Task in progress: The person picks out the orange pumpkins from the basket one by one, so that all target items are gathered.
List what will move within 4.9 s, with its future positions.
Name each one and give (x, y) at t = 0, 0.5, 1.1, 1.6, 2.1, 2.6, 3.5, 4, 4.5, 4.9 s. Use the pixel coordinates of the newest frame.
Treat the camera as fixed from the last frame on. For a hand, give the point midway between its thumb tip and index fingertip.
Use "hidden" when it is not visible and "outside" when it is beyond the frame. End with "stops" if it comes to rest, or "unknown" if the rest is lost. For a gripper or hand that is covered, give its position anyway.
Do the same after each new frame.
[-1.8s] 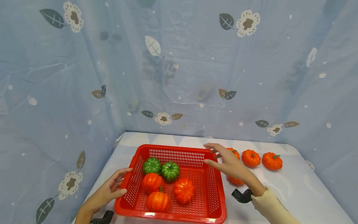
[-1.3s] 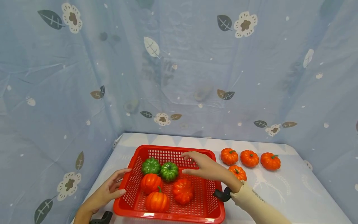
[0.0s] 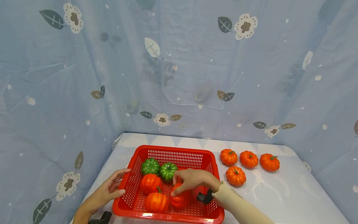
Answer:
orange pumpkin: (180, 196) (182, 195) (179, 181) (185, 169) (202, 164) (220, 162) (253, 168) (257, 174) (256, 178) (256, 178)
right hand: (172, 191) (176, 195) (175, 181) (182, 168) (200, 162) (219, 160) (252, 166) (257, 172) stops

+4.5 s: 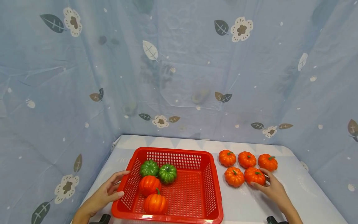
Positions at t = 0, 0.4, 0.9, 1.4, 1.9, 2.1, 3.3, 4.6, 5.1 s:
orange pumpkin: (149, 185) (149, 185) (149, 185) (149, 185) (149, 185) (149, 185) (146, 189) (155, 175) (169, 168)
right hand: (255, 176) (256, 174) (250, 160) (215, 152) (181, 157) (172, 160) (144, 185) (151, 174) (165, 165)

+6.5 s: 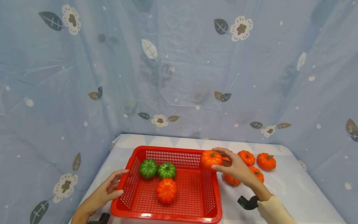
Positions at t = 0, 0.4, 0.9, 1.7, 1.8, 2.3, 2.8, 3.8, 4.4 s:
orange pumpkin: (211, 161) (223, 161) (244, 164) (270, 171) (273, 172) (276, 176) (274, 178) stops
right hand: (212, 158) (223, 159) (244, 161) (273, 168) (275, 169) (280, 172) (277, 175) (259, 155) (217, 152)

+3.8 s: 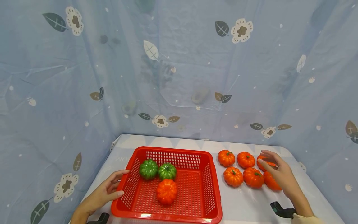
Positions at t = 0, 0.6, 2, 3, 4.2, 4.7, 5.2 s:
orange pumpkin: (167, 192) (167, 192) (167, 192) (166, 202) (167, 202) (167, 186) (182, 174)
right hand: (259, 156) (217, 153) (164, 177) (161, 194) (163, 198) (164, 185) (179, 172)

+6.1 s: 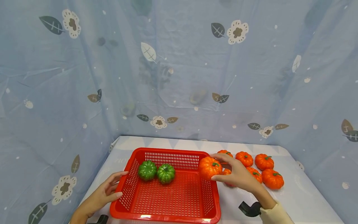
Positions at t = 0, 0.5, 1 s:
orange pumpkin: (210, 168) (224, 171) (237, 181)
right hand: (210, 167) (224, 170) (236, 178)

